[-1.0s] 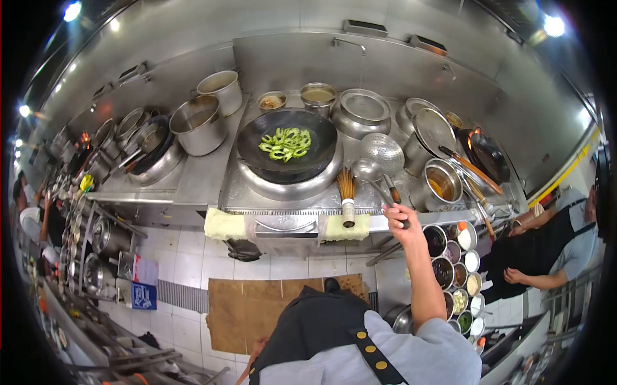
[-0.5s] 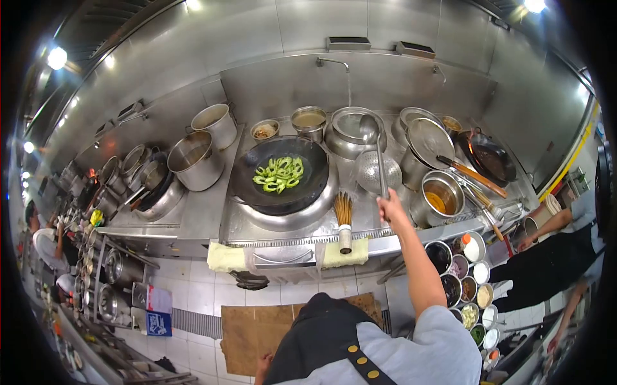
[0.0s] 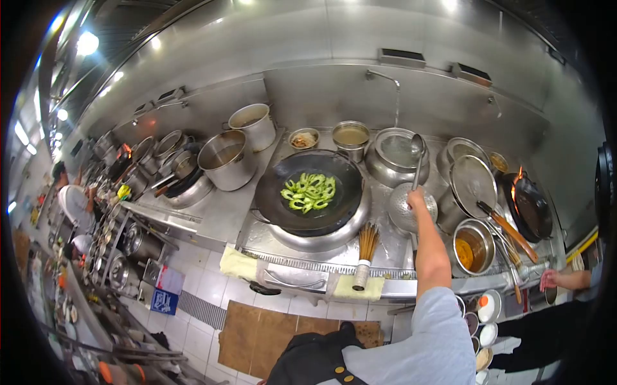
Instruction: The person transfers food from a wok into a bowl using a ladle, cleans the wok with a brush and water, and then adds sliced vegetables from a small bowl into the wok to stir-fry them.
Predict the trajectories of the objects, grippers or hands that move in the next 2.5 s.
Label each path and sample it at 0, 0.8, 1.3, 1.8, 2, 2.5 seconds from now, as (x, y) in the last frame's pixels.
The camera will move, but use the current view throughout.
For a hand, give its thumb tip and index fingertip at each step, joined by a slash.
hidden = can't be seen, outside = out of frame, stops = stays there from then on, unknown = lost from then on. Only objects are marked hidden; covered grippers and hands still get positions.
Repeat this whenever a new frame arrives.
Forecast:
long-handled steel ladle: (419, 162) (377, 207) (336, 254) (304, 286) (289, 288) (240, 287)
left hand: (269, 367)/(269, 365) (255, 368)/(256, 365) outside (249, 380)/(251, 377) (247, 381)/(249, 379) outside
right hand: (411, 187)/(413, 187) (388, 213)/(390, 218) (354, 268)/(354, 275) (325, 307)/(325, 312) (312, 307)/(310, 311) (261, 301)/(259, 304)

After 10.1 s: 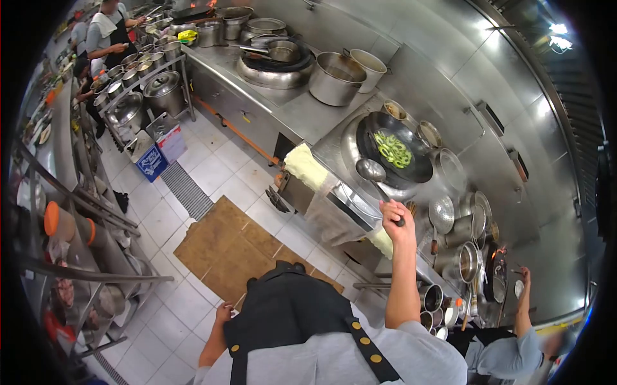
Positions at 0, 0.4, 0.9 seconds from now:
long-handled steel ladle: (377, 183) (394, 201) (454, 220)
left hand: (232, 304)/(231, 298) (233, 307)/(233, 305) (228, 279)/(229, 279)
right hand: (393, 198)/(387, 198) (408, 223)/(402, 221) (429, 246)/(433, 244)

